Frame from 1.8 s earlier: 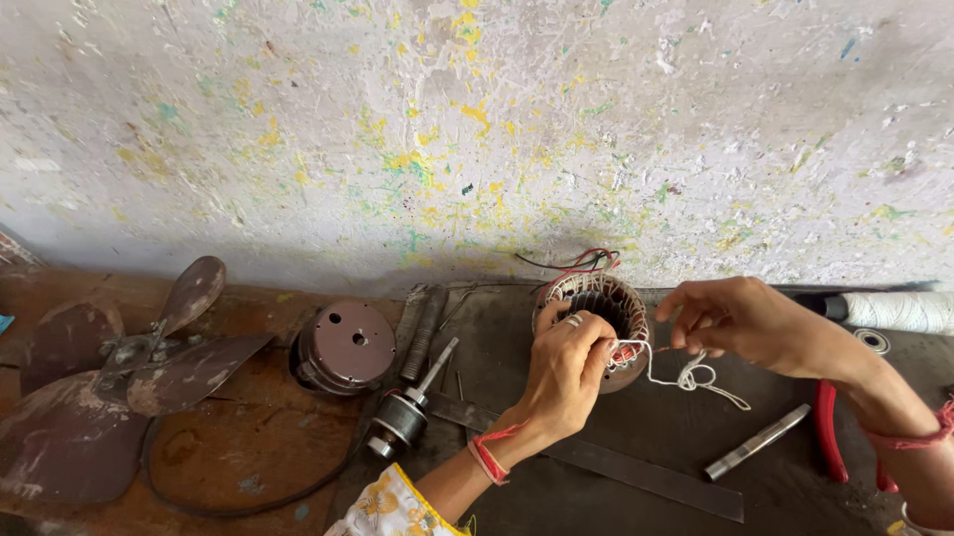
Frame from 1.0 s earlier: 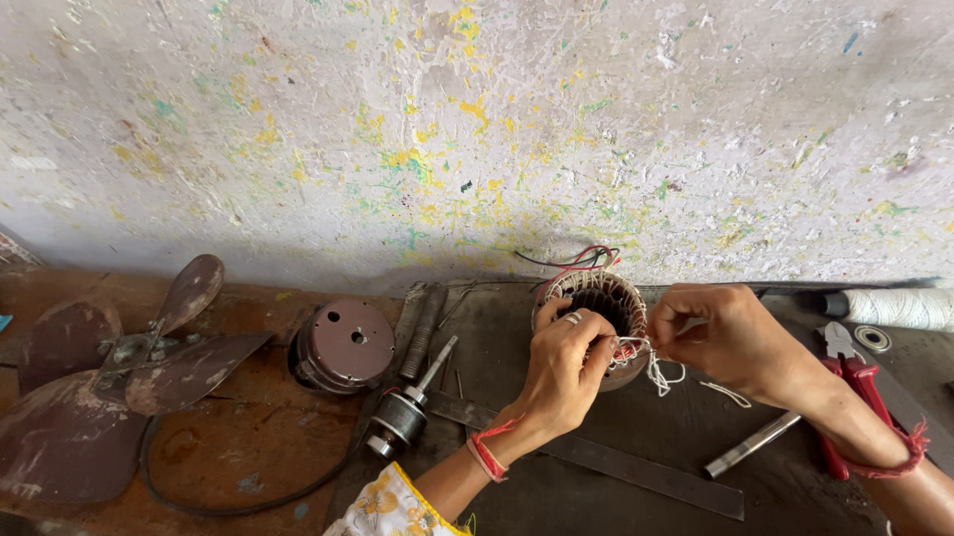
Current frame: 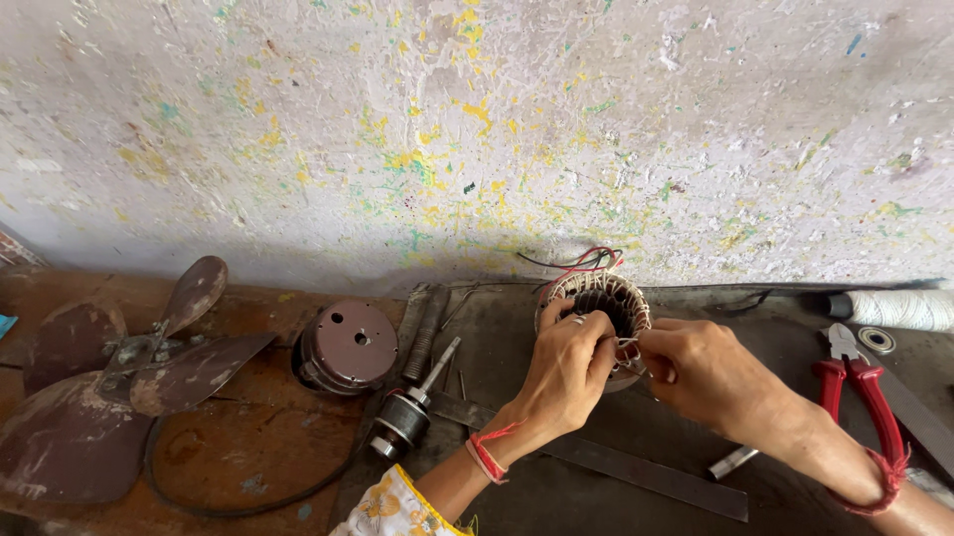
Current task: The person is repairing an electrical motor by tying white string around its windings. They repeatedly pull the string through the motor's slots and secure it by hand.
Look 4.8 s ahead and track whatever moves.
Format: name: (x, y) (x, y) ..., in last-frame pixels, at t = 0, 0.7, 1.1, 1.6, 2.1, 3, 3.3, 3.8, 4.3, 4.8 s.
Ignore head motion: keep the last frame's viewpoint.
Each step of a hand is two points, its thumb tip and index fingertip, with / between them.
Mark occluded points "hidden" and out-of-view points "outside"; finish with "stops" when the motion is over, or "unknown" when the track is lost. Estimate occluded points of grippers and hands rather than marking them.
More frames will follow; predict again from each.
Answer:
long white lacing string: (628, 344) (627, 343) (626, 343) (621, 344) (647, 379) (650, 363) (644, 377) (652, 374) (643, 356) (704, 296)
right hand: (659, 371)/(660, 361) (653, 380)/(658, 369) (640, 372)/(671, 366) (633, 381)/(639, 374) (628, 366)/(637, 355) (649, 323)/(635, 301) (630, 330)/(613, 323) (611, 340)/(616, 331) (621, 261)/(610, 258) (807, 149)/(794, 140)

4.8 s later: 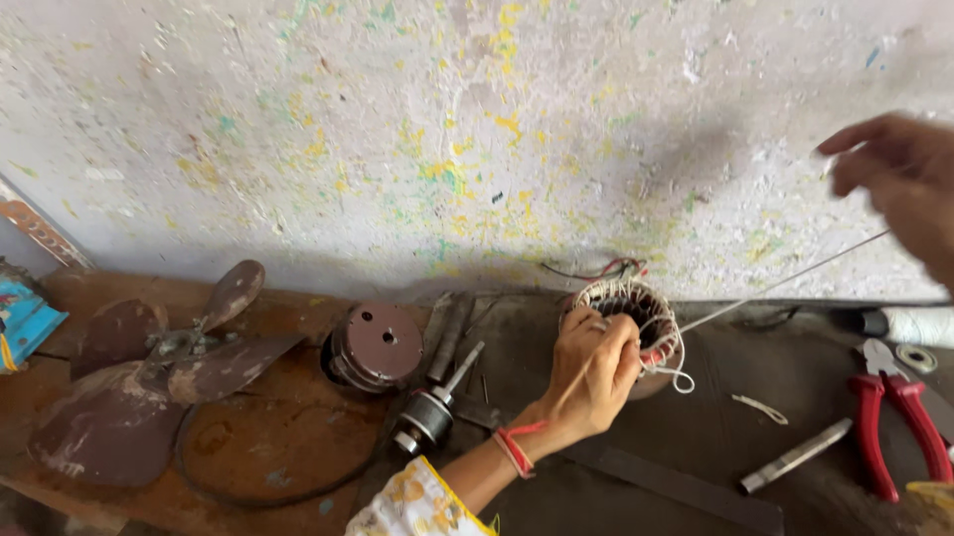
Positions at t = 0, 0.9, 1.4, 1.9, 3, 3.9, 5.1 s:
long white lacing string: (730, 307) (678, 369) (675, 299) (705, 300) (665, 358) (675, 339) (695, 390)
right hand: (840, 165)/(826, 156) (671, 362)/(655, 342) (678, 276)/(664, 279) (726, 211)/(708, 245) (677, 371)/(686, 370) (674, 335)/(689, 353) (649, 382)/(643, 379)

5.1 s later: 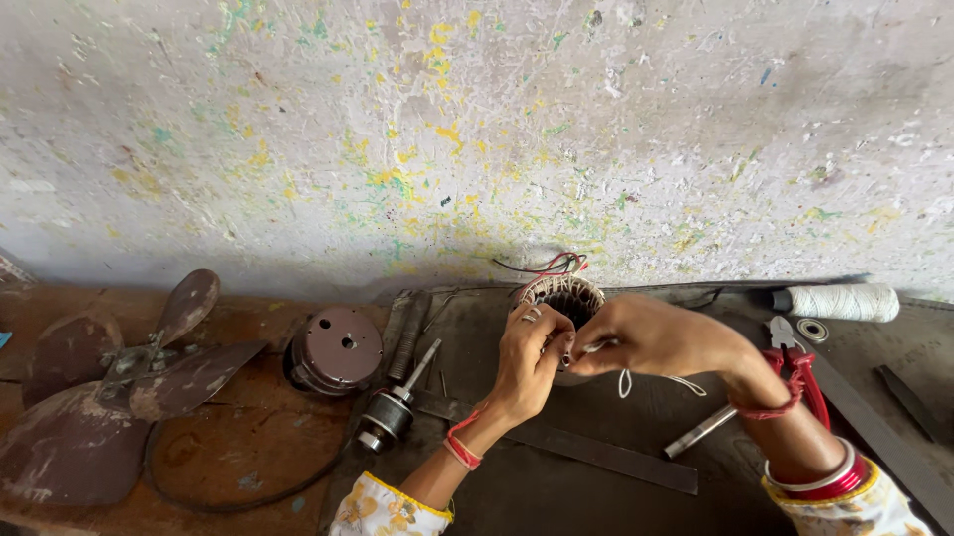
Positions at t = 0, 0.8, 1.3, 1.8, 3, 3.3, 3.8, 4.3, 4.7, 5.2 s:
long white lacing string: (623, 378) (609, 346) (579, 344) (588, 342) (587, 344) (591, 343) (575, 354) (592, 338) (594, 319) (612, 349)
left hand: (569, 332)/(566, 335) (572, 332)/(568, 331) (570, 333)/(567, 331) (569, 329)/(567, 333) (571, 334)/(571, 332) (572, 333)/(567, 333) (572, 333)/(567, 333) (585, 354)/(579, 336) (599, 369)/(576, 308) (587, 360)/(572, 341)
right hand: (584, 375)/(581, 371) (610, 328)/(585, 305) (582, 374)/(613, 341) (602, 353)/(613, 334) (600, 351)/(602, 330) (594, 363)/(601, 336) (587, 365)/(582, 361) (610, 329)/(604, 329) (579, 289)/(583, 315) (571, 384)/(576, 379)

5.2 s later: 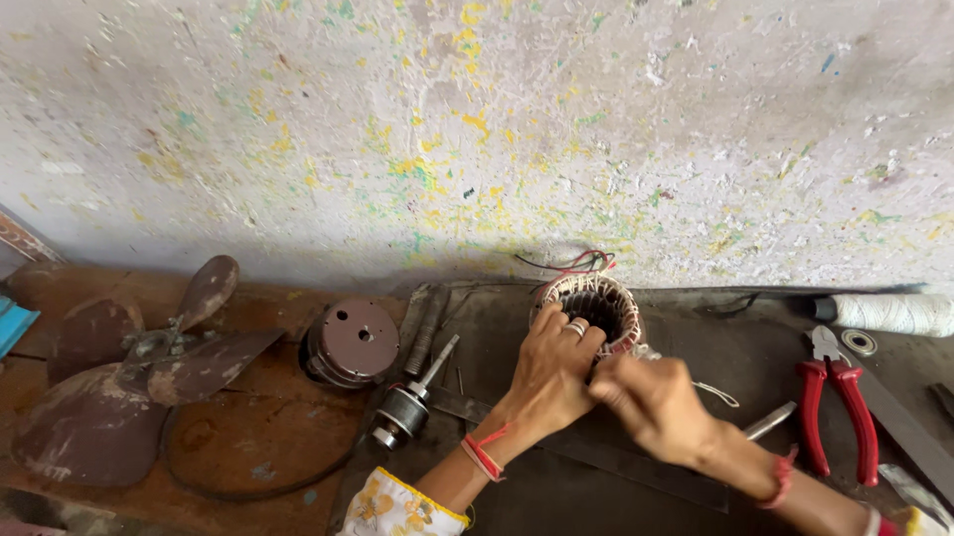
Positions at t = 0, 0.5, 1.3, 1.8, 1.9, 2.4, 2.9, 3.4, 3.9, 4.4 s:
long white lacing string: (641, 353) (638, 361) (623, 349) (626, 357) (625, 357) (618, 357) (626, 362) (626, 367) (624, 366) (602, 367)
left hand: (613, 363)/(598, 342) (622, 384)/(592, 349) (620, 361)/(599, 354) (611, 362)/(600, 346) (611, 362)/(601, 344) (608, 364)/(597, 351) (617, 385)/(610, 326) (621, 366)/(611, 336) (613, 367)/(602, 352) (607, 375)/(592, 351)
right hand: (595, 388)/(601, 382) (614, 415)/(614, 414) (649, 346)/(638, 327) (625, 366)/(643, 351) (629, 364)/(644, 355) (628, 360)/(637, 357) (621, 371)/(637, 361) (613, 381)/(649, 374) (614, 376)/(657, 388) (598, 376)/(631, 393)

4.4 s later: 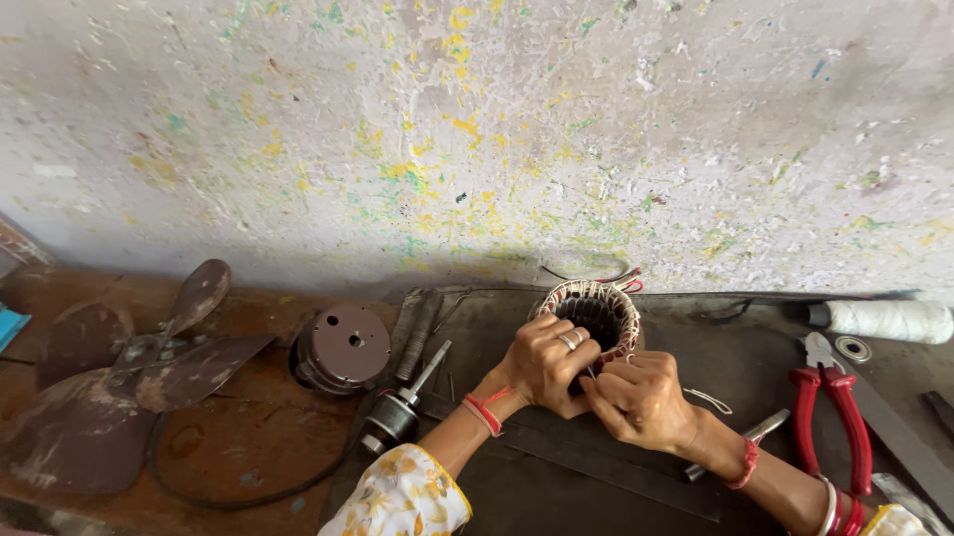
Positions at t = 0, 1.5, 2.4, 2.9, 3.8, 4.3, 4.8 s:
long white lacing string: (593, 375) (657, 333) (651, 353) (713, 327) (638, 349) (639, 375) (639, 396)
left hand: (598, 383)/(583, 359) (598, 351)/(589, 352) stops
right hand: (589, 384)/(622, 401) (695, 310)/(670, 298) (679, 374)/(682, 367) (826, 289)/(824, 286) (662, 348)/(651, 330) (643, 375)/(640, 363) (622, 382)/(617, 365)

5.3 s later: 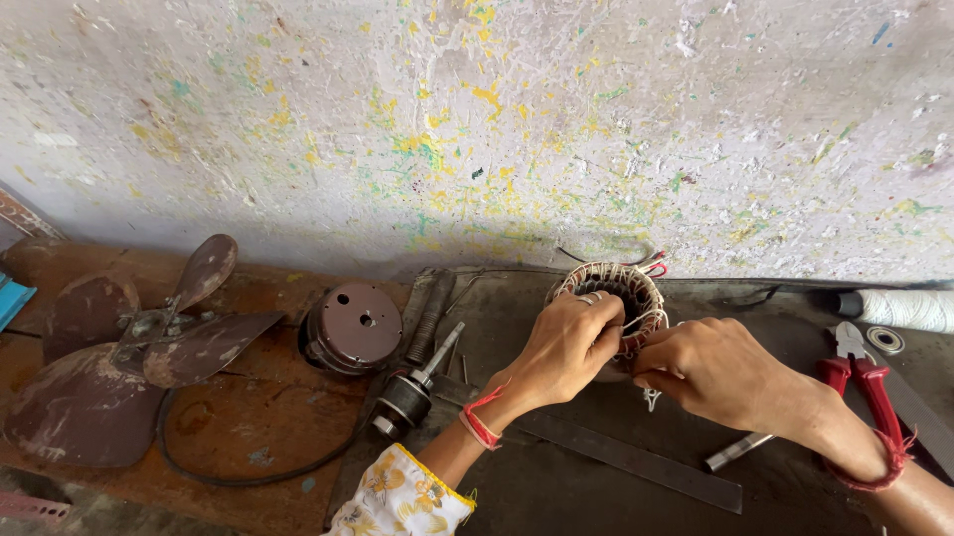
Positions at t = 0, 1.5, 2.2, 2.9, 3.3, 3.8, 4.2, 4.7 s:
long white lacing string: (647, 317) (643, 377) (639, 311) (654, 347) (696, 326) (725, 312) (662, 366) (654, 350)
right hand: (642, 382)/(635, 371) (625, 361)/(618, 327) (630, 363)/(626, 352) (670, 323)/(652, 320) (724, 301)/(687, 281) (842, 231)/(810, 226) (650, 350)/(631, 314) (645, 330)/(644, 321)

